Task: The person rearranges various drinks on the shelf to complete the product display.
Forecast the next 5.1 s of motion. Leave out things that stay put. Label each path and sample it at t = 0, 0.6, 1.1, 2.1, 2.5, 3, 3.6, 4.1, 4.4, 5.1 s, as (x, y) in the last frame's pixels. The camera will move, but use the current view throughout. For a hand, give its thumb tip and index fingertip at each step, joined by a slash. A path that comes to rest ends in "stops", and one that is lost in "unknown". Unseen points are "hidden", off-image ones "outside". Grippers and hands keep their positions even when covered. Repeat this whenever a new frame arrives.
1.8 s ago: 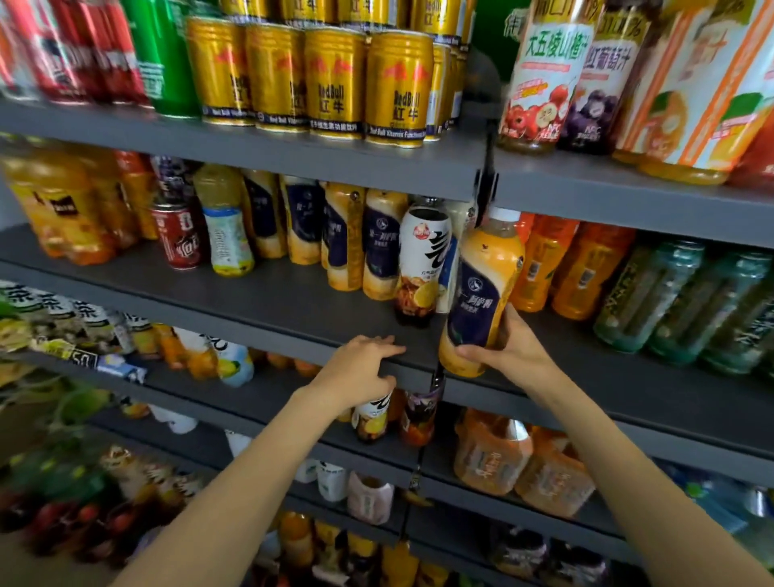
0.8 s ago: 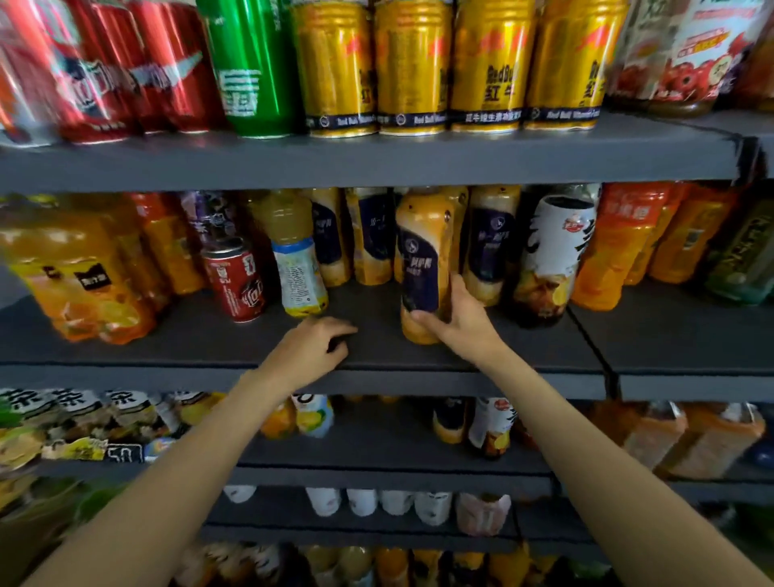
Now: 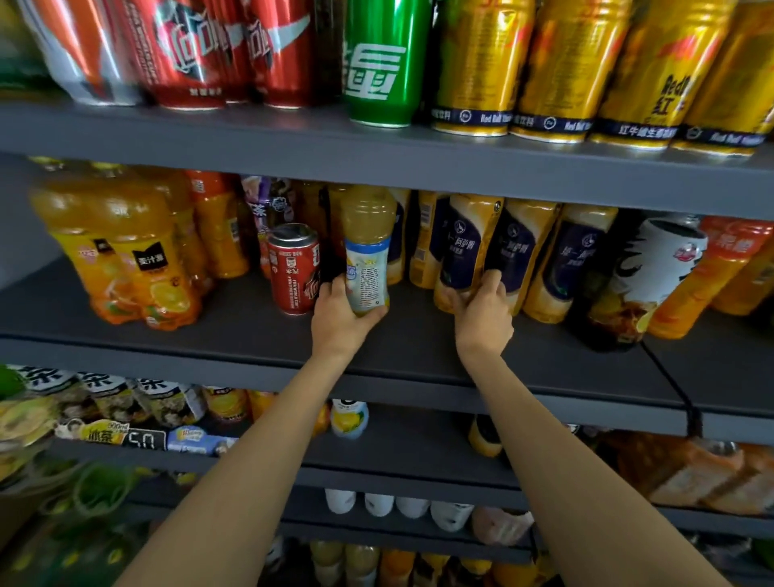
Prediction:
pale yellow drink bottle with light blue label: (366, 251) (198, 295) outside (38, 210) (67, 205) stops
red cola can: (294, 270) (294, 270) (294, 270) (294, 270) (294, 270) (294, 270) (289, 268) (180, 123) (240, 24) (208, 13)
purple-label iced tea bottle: (269, 208) (269, 208) (269, 208) (269, 208) (269, 208) (269, 208) (269, 208) (269, 208) (269, 208) (271, 230)
left hand: (384, 305)/(347, 276) (229, 361)/(202, 310) outside (61, 287)/(59, 253) (81, 269)/(73, 242) (24, 284)/(46, 263) (167, 278)/(189, 248) (92, 164)/(91, 88) (100, 133)/(136, 91) (148, 185)/(97, 103)
right hand: (455, 287)/(485, 281) (246, 296)/(248, 272) (5, 303)/outside (57, 260)/(63, 237) (90, 263)/(103, 236) (117, 318)/(132, 283) (271, 268)/(297, 223) (114, 121)/outside outside (242, 251)/(300, 220)

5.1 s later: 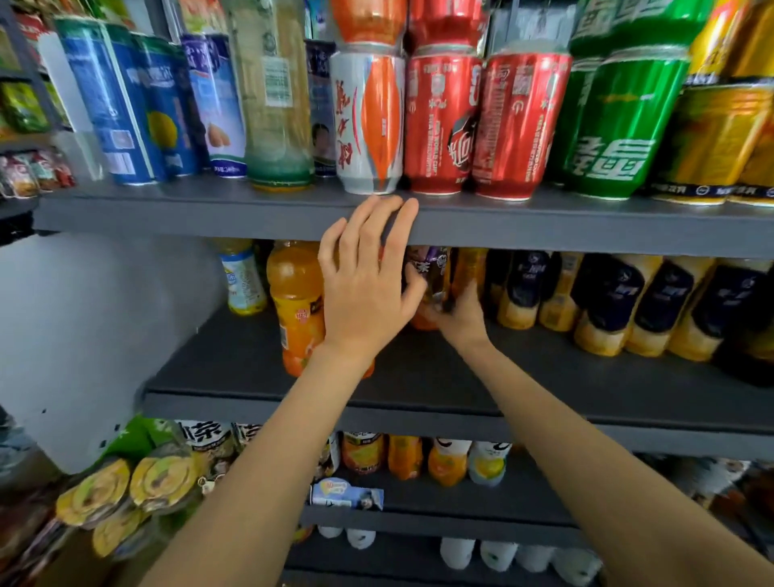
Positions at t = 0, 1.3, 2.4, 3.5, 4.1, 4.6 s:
purple-label iced tea bottle: (429, 284) outside outside outside hidden hidden
left hand: (402, 258)/(398, 196) outside outside outside outside outside
right hand: (411, 305)/(453, 274) outside outside outside outside outside

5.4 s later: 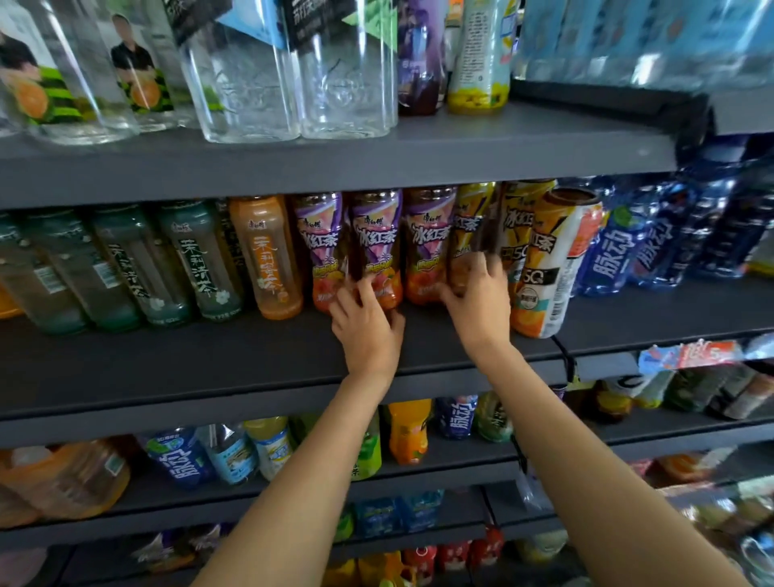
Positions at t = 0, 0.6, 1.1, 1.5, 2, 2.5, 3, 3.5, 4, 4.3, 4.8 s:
orange-label honey jasmine tea bottle: (267, 257) (267, 257) (267, 257) (274, 256) (283, 263) (278, 253) stops
pale yellow drink bottle with light blue label: (272, 445) (272, 445) (272, 445) (272, 445) (272, 445) (272, 445) (275, 436) (173, 494) outside outside outside
left hand: (394, 312)/(369, 276) (406, 322)/(394, 282) (257, 342)/(234, 302) (170, 347)/(159, 298) (166, 340)/(148, 294) (161, 342)/(157, 298) (111, 424)/(142, 384) outside/(32, 428) outside outside outside
right hand: (439, 281)/(464, 258) (512, 291)/(558, 270) (334, 311)/(360, 279) (254, 285)/(302, 265) (260, 296)/(309, 277) (246, 310)/(285, 294) (245, 432)/(289, 418) (147, 531)/(182, 488) outside unknown

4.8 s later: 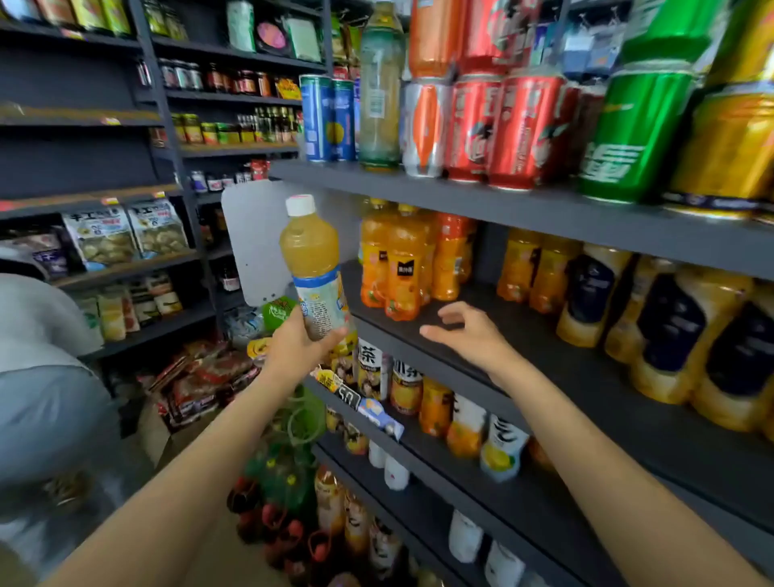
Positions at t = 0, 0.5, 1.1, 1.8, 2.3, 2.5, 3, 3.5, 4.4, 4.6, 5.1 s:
pale yellow drink bottle with light blue label: (314, 272) (346, 250) (367, 241) (360, 243) stops
orange juice bottle with red-orange label: (449, 257) (449, 257) (449, 257) (456, 259) (485, 283) (526, 309) outside outside outside outside outside
left hand: (347, 327)/(324, 309) (348, 283)/(336, 273) (352, 276)/(352, 255) (392, 291)/(368, 262) (395, 310)/(377, 298) (442, 324)/(432, 305) (621, 394)/(619, 361) outside outside outside (561, 565)/(564, 520)
right hand: (417, 327)/(434, 311) (377, 308)/(422, 286) (385, 307)/(426, 296) (438, 280)/(466, 267) (459, 320)/(493, 302) (491, 356)/(534, 335) outside outside outside outside outside/(653, 561)

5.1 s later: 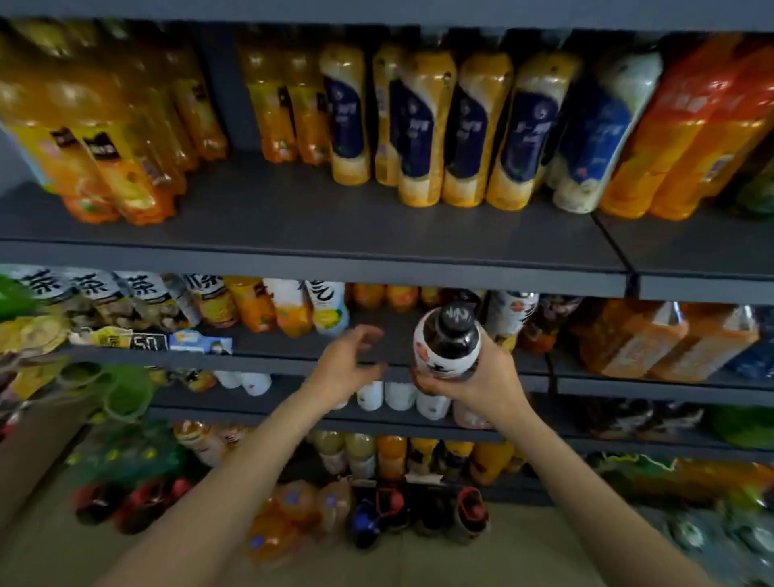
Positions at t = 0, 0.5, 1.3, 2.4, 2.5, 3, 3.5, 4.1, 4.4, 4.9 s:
dark soda bottle with white lemon label: (446, 345) (372, 308) (370, 301) stops
yellow milk tea bottle with navy label: (464, 320) (464, 320) (463, 299) (389, 171) (377, 161) (386, 140) (373, 141) stops
dark soda bottle with white lemon label: (510, 317) (510, 317) (510, 317) (510, 317) (510, 317) (510, 317) (508, 319) (436, 306) (411, 296) (418, 302)
purple-label iced tea bottle: (547, 322) (547, 322) (547, 322) (547, 322) (547, 322) (547, 322) (547, 322) (547, 322) (547, 322) (557, 309)
left hand: (389, 365)/(383, 333) (332, 343)/(327, 310) (350, 358)/(344, 330) (347, 239)/(337, 201) (354, 233)/(343, 191) (376, 195)/(355, 177) (364, 267)/(374, 251) (382, 344)/(382, 307) (382, 352)/(381, 318) (469, 338)/(460, 311)
right hand: (418, 380)/(439, 324) (355, 312)/(390, 291) (439, 302)/(475, 303) (362, 199)/(393, 173) (350, 182)/(385, 155) (533, 245)/(527, 237) (484, 335)/(514, 323) (419, 329)/(444, 312) (395, 320)/(419, 302) (529, 326)/(572, 319)

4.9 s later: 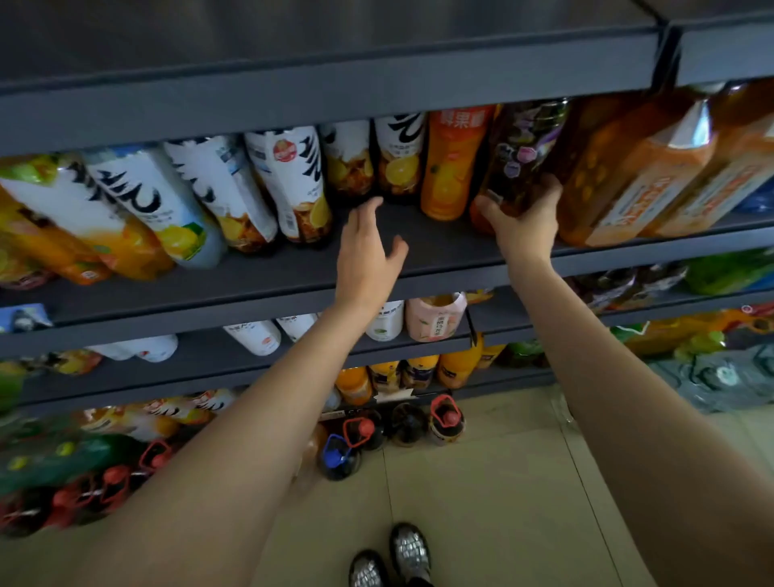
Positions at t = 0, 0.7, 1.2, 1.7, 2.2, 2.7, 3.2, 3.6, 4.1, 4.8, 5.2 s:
dark soda bottle with white lemon label: (400, 155) (398, 130) (357, 171) (361, 182) (361, 182) (361, 182) hidden hidden hidden hidden hidden
purple-label iced tea bottle: (518, 163) (515, 158) (514, 156) (522, 176) (591, 225) hidden hidden outside outside outside outside
left hand: (397, 233)/(378, 193) (415, 162)/(367, 145) (373, 209)/(326, 190) (466, 211)/(435, 178) (558, 269)/(562, 160) unknown
right hand: (480, 197)/(539, 176) (473, 222)/(525, 194) (468, 211)/(529, 184) (481, 229)/(522, 201) (560, 310)/(594, 235) unknown

